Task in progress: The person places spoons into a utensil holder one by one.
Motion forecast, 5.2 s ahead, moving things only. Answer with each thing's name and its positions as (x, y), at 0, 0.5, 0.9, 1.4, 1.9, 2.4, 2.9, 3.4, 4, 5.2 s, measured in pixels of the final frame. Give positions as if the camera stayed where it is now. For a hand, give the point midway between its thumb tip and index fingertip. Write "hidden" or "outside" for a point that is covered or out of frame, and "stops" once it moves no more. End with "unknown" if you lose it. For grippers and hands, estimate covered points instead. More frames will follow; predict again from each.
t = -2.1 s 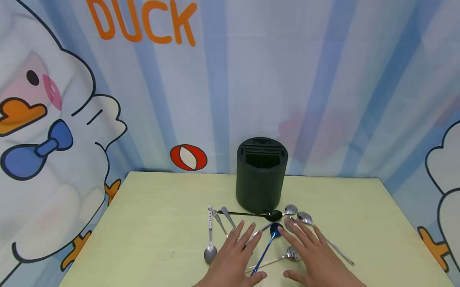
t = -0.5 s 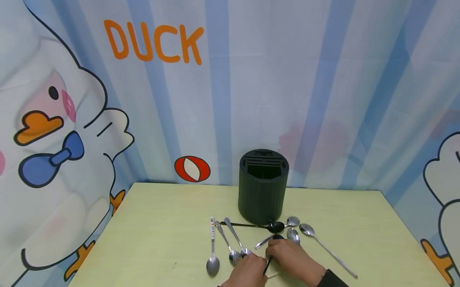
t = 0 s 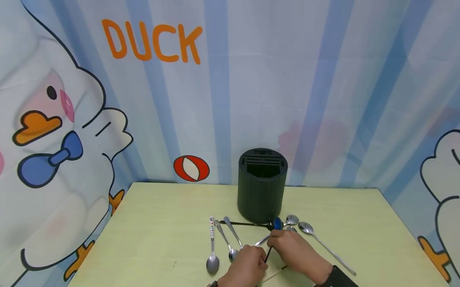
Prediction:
shiny blue spoon: (277, 225) (273, 213) (270, 204) (270, 207) (268, 209) (267, 202) (267, 184) (266, 162) (267, 142) (261, 117)
left hand: (263, 257) (264, 246) (266, 238) (265, 238) (265, 237) (264, 229) (264, 212) (261, 193) (261, 174) (257, 147)
right hand: (268, 239) (264, 231) (272, 215) (266, 215) (265, 218) (263, 213) (264, 197) (263, 178) (263, 159) (258, 134)

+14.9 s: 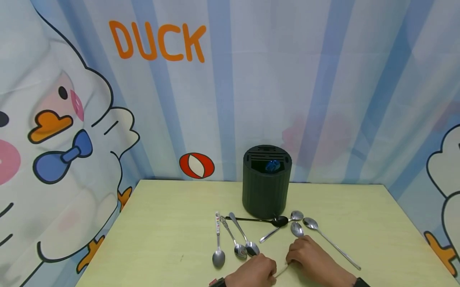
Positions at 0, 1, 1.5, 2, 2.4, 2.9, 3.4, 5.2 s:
silver spoon with cream handle: (288, 265) (294, 230) (289, 209) (287, 207) (285, 209) (282, 207) (278, 203) (272, 160)
left hand: (269, 269) (275, 251) (274, 239) (275, 237) (275, 237) (275, 228) (272, 220) (266, 182)
right hand: (284, 253) (281, 220) (294, 202) (277, 214) (277, 215) (275, 213) (273, 209) unknown

